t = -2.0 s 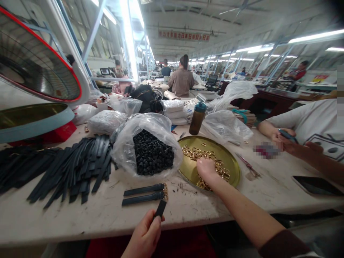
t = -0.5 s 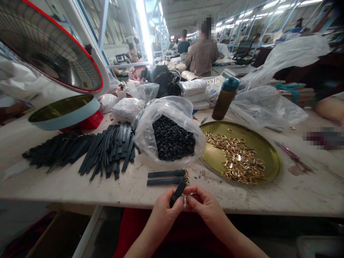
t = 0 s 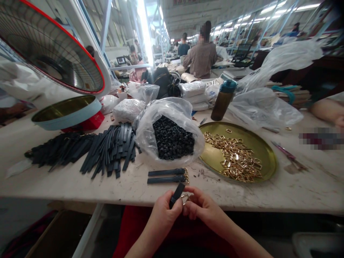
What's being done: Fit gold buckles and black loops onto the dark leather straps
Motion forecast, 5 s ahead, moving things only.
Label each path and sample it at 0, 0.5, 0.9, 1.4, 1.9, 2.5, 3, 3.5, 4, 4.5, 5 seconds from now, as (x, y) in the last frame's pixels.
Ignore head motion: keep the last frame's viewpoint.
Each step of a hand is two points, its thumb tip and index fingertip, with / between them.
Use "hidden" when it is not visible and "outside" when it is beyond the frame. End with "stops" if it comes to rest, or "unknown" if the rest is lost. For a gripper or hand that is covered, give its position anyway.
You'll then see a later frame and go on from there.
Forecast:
dark leather strap: (177, 195) (180, 200) (183, 213) (187, 208) (189, 207) (191, 209) (190, 208) (193, 212) (191, 214) (191, 214) (192, 204)
gold buckle: (184, 199) (189, 205) (187, 207) (193, 196) (186, 213) (185, 212) (185, 212) (187, 218) (186, 221) (184, 214) (185, 205)
left hand: (180, 199)/(182, 202) (183, 204)/(183, 212) (189, 213)/(192, 221) (187, 214)/(192, 216) (189, 212)/(189, 221) (191, 215)/(187, 227) (190, 216)/(189, 224) (192, 223)/(191, 230) (189, 221)/(188, 234) (188, 217)/(188, 230) (188, 209)/(186, 217)
right hand: (186, 203)/(180, 191) (190, 202)/(190, 200) (189, 203)/(189, 204) (194, 196)/(193, 198) (191, 208)/(190, 215) (189, 212)/(191, 212) (190, 206)/(190, 213) (188, 217)/(190, 216) (189, 220)/(187, 216) (191, 218)/(194, 221) (188, 208)/(192, 212)

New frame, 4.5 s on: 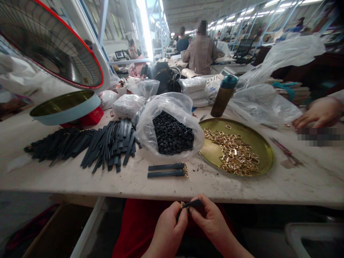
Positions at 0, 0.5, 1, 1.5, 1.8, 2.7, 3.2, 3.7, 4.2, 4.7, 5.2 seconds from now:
dark leather strap: (190, 205) (190, 196) (180, 181) (175, 188) (175, 187) (179, 189) (182, 202) (182, 204) (180, 205) (182, 212) (190, 221)
gold buckle: (183, 205) (183, 197) hidden hidden hidden hidden (182, 199) (185, 203) (188, 202) (196, 202) hidden
small black loop: hidden hidden hidden hidden (186, 150) (185, 181) (187, 196) (187, 201) (188, 206) (189, 211) (188, 220)
left hand: (186, 208)/(186, 220) (187, 200)/(184, 209) (181, 183)/(183, 187) (178, 190)/(179, 194) (177, 188)/(178, 194) (183, 188)/(182, 199) (185, 203)/(187, 197) (184, 205)/(184, 195) (185, 203)/(181, 195) (189, 219)/(193, 211) (192, 227)/(193, 215)
right hand: (189, 208)/(192, 212) (187, 200)/(191, 204) (193, 145)/(193, 148) (190, 150)/(187, 150) (189, 153)/(187, 154) (185, 183)/(184, 181) (188, 195)/(185, 196) (188, 197)/(184, 200) (188, 203)/(183, 201) (190, 201)/(197, 204) (191, 216)/(192, 219)

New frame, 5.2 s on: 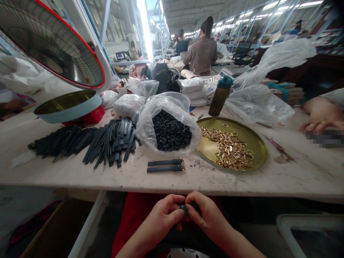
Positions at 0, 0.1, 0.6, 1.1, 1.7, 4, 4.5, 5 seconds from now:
dark leather strap: (185, 209) (185, 210) (182, 191) (180, 189) (181, 194) hidden hidden hidden
small black loop: (183, 208) (184, 209) (181, 191) (179, 189) (182, 193) hidden hidden hidden
left hand: (187, 213)/(189, 204) (186, 214)/(189, 206) (182, 196)/(183, 204) (180, 193)/(181, 202) (182, 198)/(185, 205) (117, 134)/(112, 135) (114, 140)/(113, 140) (130, 157)/(129, 160)
right hand: (187, 205)/(187, 208) (187, 208)/(188, 213) (185, 193)/(182, 192) (185, 190)/(182, 189) (186, 196)/(181, 192) unknown

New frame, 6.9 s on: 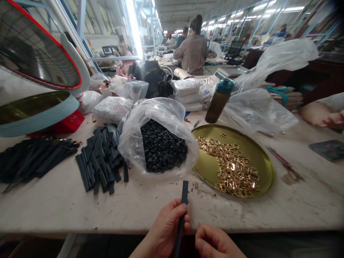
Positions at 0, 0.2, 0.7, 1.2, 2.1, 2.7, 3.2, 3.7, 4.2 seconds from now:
dark leather strap: (182, 217) (181, 220) (164, 214) (164, 231) (175, 256) (187, 230) (195, 228) (189, 208) (194, 213)
small black loop: hidden hidden (182, 164) (177, 181) (192, 215) (195, 217) (194, 230) hidden hidden
left hand: (188, 207)/(187, 203) (190, 210)/(189, 204) (167, 203)/(170, 198) (169, 218)/(176, 210) (186, 235)/(193, 232) (188, 231)/(191, 246) (190, 234)/(192, 223) (189, 211)/(188, 216) (201, 218)/(199, 222)
right hand: (196, 241)/(202, 253) (201, 227)/(206, 241) (182, 168)/(181, 166) (177, 180)/(177, 182) (195, 216)/(185, 210) (200, 213)/(189, 213) (196, 230)/(198, 229) (222, 173)/(224, 176) (223, 181)/(220, 183)

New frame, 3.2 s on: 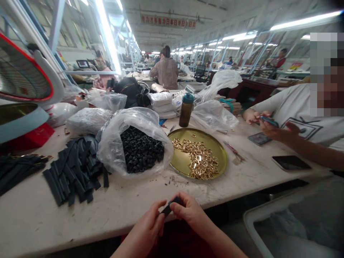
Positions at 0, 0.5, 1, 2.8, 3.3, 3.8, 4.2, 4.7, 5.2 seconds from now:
dark leather strap: (169, 208) (165, 195) (167, 194) (181, 216) (174, 226) (171, 223) (169, 224) (160, 252) (167, 228)
small black loop: (168, 209) hidden hidden hidden hidden hidden hidden (167, 235) (168, 234)
gold buckle: hidden (191, 171) (190, 167) (177, 219) (173, 228) (169, 227) (167, 226) (170, 228) (167, 230)
left hand: (166, 213)/(169, 207) (164, 195)/(165, 202) (171, 195)/(172, 202) (181, 227)/(174, 239) (179, 229)/(175, 238) (174, 225)/(172, 235) (174, 227)/(171, 235) (164, 235)/(173, 237) (172, 229)/(168, 239)
right hand: (168, 205)/(172, 208) (191, 164)/(193, 167) (190, 169)/(189, 171) (182, 217)/(178, 225) (178, 213)/(179, 224) (173, 212)/(175, 219) (169, 225)/(170, 226) (171, 226)/(173, 227) (170, 221)/(170, 229)

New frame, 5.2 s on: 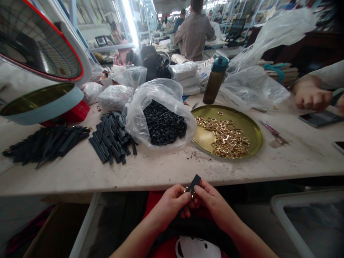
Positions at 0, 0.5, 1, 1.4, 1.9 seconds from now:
dark leather strap: (190, 191) (183, 206) (183, 212) (188, 190) (187, 189)
left hand: (195, 192)/(190, 199) (185, 187)/(196, 196) (188, 192)/(196, 195) (191, 192)/(188, 196) (190, 194)/(184, 195)

